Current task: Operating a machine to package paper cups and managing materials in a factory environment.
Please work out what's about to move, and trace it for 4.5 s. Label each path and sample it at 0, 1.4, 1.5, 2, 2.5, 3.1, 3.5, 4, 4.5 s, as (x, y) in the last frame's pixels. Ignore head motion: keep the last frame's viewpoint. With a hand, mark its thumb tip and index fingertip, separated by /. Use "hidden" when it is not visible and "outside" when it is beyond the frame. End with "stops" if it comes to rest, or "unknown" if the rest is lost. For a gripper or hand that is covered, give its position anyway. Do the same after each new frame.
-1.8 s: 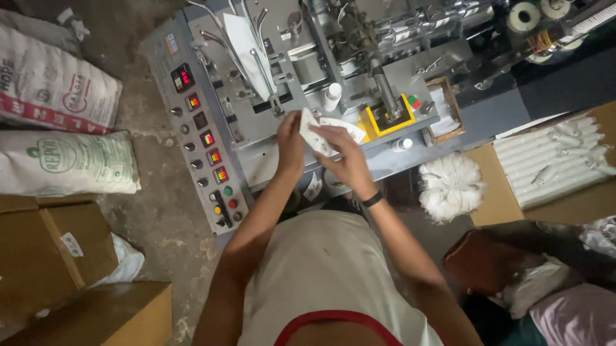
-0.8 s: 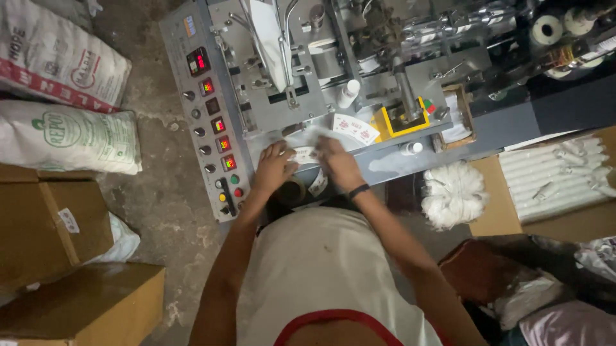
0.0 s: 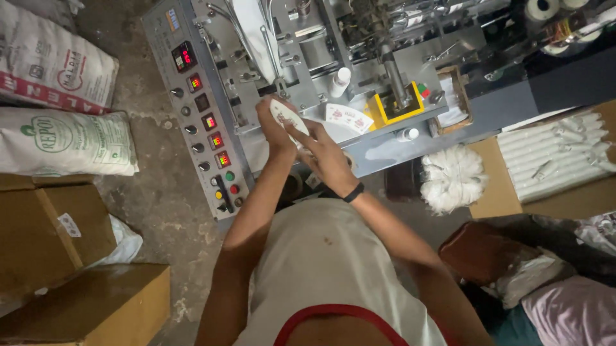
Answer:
bundle of printed paper cup blanks: (289, 120) (301, 129) (291, 129) (302, 118) (284, 120) (296, 148) (300, 146) (296, 128) (289, 137)
left hand: (266, 98)/(284, 108) (289, 105)/(296, 104) (270, 97)/(283, 107) (272, 84)/(291, 100) (256, 88)/(280, 117) (286, 163)/(289, 149) (292, 161)/(289, 145) (274, 102)/(288, 108) (267, 109)/(282, 116)
right hand: (302, 156)/(289, 126) (309, 156)/(304, 127) (299, 161)/(292, 128) (298, 142)/(302, 129) (296, 145)/(304, 143) (310, 157)/(305, 141) (358, 135)/(356, 115) (302, 159)/(294, 128) (302, 153)/(299, 138)

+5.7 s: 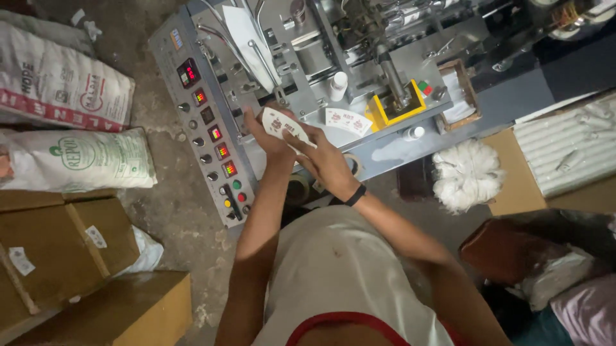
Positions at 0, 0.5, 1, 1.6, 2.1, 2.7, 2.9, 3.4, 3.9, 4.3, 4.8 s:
bundle of printed paper cup blanks: (285, 128) (297, 116) (267, 137) (279, 136) (262, 160) (284, 161) (295, 148) (303, 146) (283, 131) (279, 130) (292, 145)
left hand: (247, 110)/(277, 116) (260, 87)/(291, 94) (236, 120)/(253, 128) (241, 122)/(267, 123) (224, 142)/(250, 147) (263, 127)/(279, 148) (286, 144)/(281, 140) (294, 160)/(295, 144) (257, 113)/(273, 118) (244, 116)/(278, 128) (278, 133)/(279, 131)
right hand: (297, 159)/(287, 134) (315, 137)/(316, 123) (272, 162)/(267, 145) (291, 163)/(287, 145) (304, 163)/(297, 141) (286, 181)/(284, 158) (308, 153)/(301, 134) (355, 130)/(353, 113) (293, 169)/(282, 139) (291, 162)/(287, 142) (307, 155)/(303, 139)

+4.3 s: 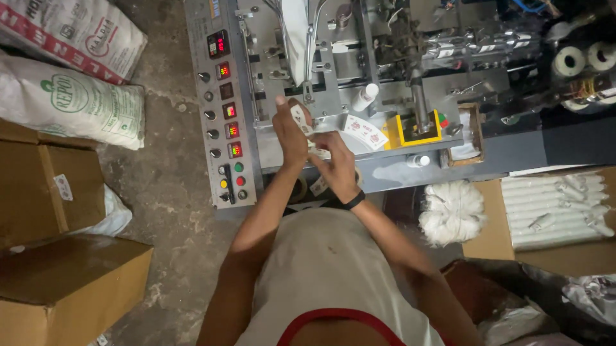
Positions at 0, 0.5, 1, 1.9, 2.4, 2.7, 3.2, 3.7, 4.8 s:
bundle of printed paper cup blanks: (303, 123) (307, 142) (314, 146) (308, 138) (300, 135) (314, 147) (288, 133) (293, 136) (318, 146)
left hand: (276, 100)/(305, 120) (297, 126)/(298, 125) (302, 159)/(305, 141) (283, 107)/(303, 115) (276, 102)/(296, 123) (277, 92)/(294, 122) (248, 95)/(274, 120) (261, 95)/(282, 119) (319, 150)/(319, 133)
right hand: (308, 156)/(311, 136) (322, 155)/(322, 138) (367, 148)/(374, 128) (313, 163)/(312, 135) (305, 163)/(306, 143) (309, 152)/(314, 143) (300, 161)/(301, 146) (306, 154)/(312, 150) (364, 144)/(369, 124)

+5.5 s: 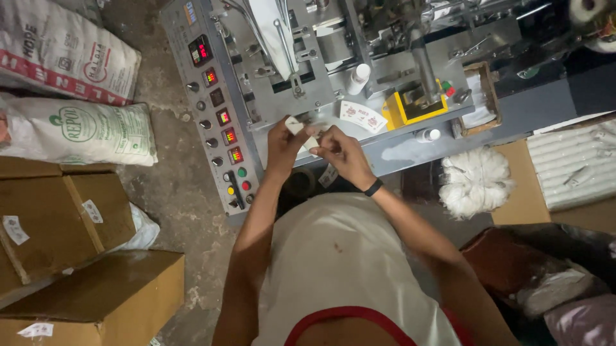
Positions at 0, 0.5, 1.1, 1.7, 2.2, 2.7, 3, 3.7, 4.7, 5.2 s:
bundle of printed paper cup blanks: (301, 134) (316, 138) (326, 132) (308, 133) (317, 134) (317, 128) (312, 128) (317, 134) (307, 130) (316, 135)
left hand: (310, 131)/(306, 126) (306, 153)/(309, 136) (329, 140)/(327, 120) (315, 138)/(309, 122) (304, 147)/(308, 135) (320, 135)/(318, 114) (319, 134)/(321, 124) (306, 148)/(307, 134) (309, 130)/(312, 124) (304, 147)/(308, 137)
right hand: (316, 151)/(324, 145) (362, 134)/(359, 116) (336, 157)/(330, 130) (325, 143)/(330, 132) (368, 131)/(368, 112) (327, 155)/(320, 124) (323, 147)/(334, 138) (355, 132)/(355, 116) (321, 145)/(329, 138) (365, 131)/(364, 113)

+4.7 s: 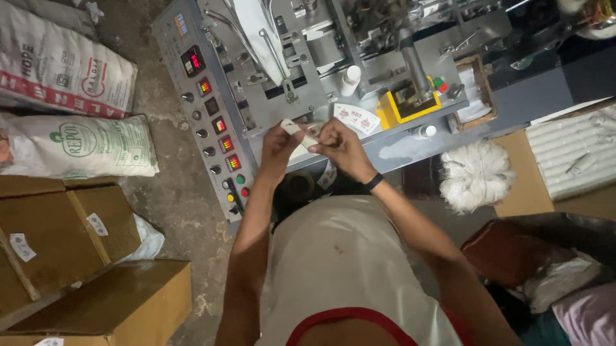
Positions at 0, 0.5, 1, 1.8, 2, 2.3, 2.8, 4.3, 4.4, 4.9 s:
bundle of printed paper cup blanks: (299, 135) (309, 138) (311, 134) (309, 134) (310, 137) (310, 136) (306, 132) (312, 134) (310, 134) (301, 133)
left hand: (301, 134)/(304, 128) (298, 151)/(302, 140) (313, 141)/(311, 127) (303, 148)/(298, 132) (299, 150)/(298, 136) (305, 146)/(299, 130) (306, 135)/(303, 122) (315, 142)/(313, 122) (311, 143)/(310, 122) (304, 142)/(305, 126)
right hand: (314, 149)/(321, 141) (358, 131)/(356, 113) (324, 160)/(315, 132) (317, 142)/(317, 121) (354, 131)/(356, 114) (359, 127)/(361, 107) (313, 161)/(307, 129) (326, 157)/(319, 130) (321, 158)/(311, 128) (312, 158)/(304, 136)

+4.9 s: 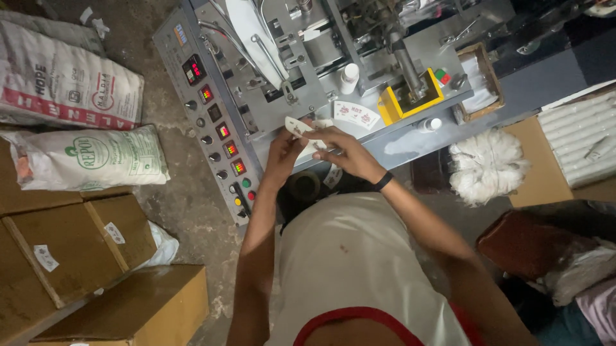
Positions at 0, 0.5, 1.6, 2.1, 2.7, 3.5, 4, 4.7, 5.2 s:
stack of fan-shaped printed cup blanks: (356, 115) (356, 115) (350, 113) (344, 114) (344, 122) stops
curled white paper cup blank: hidden hidden hidden hidden hidden hidden (449, 62) (443, 58) (414, 128)
left hand: (307, 141)/(307, 125) (271, 180)/(247, 170) (262, 189)/(243, 182) (259, 195)/(244, 188) (261, 179)/(244, 181) (328, 207)/(305, 207) (446, 75)/(420, 56) (449, 61)/(443, 56) (421, 140)/(416, 127)
right hand: (314, 157)/(306, 135) (317, 141)/(308, 126) (341, 114)/(343, 98) (342, 127)/(343, 111) (531, 37)/(538, 31) (400, 27)/(399, 20) (467, 42)/(463, 34) (418, 5)/(419, 1) (479, 73)/(468, 65)

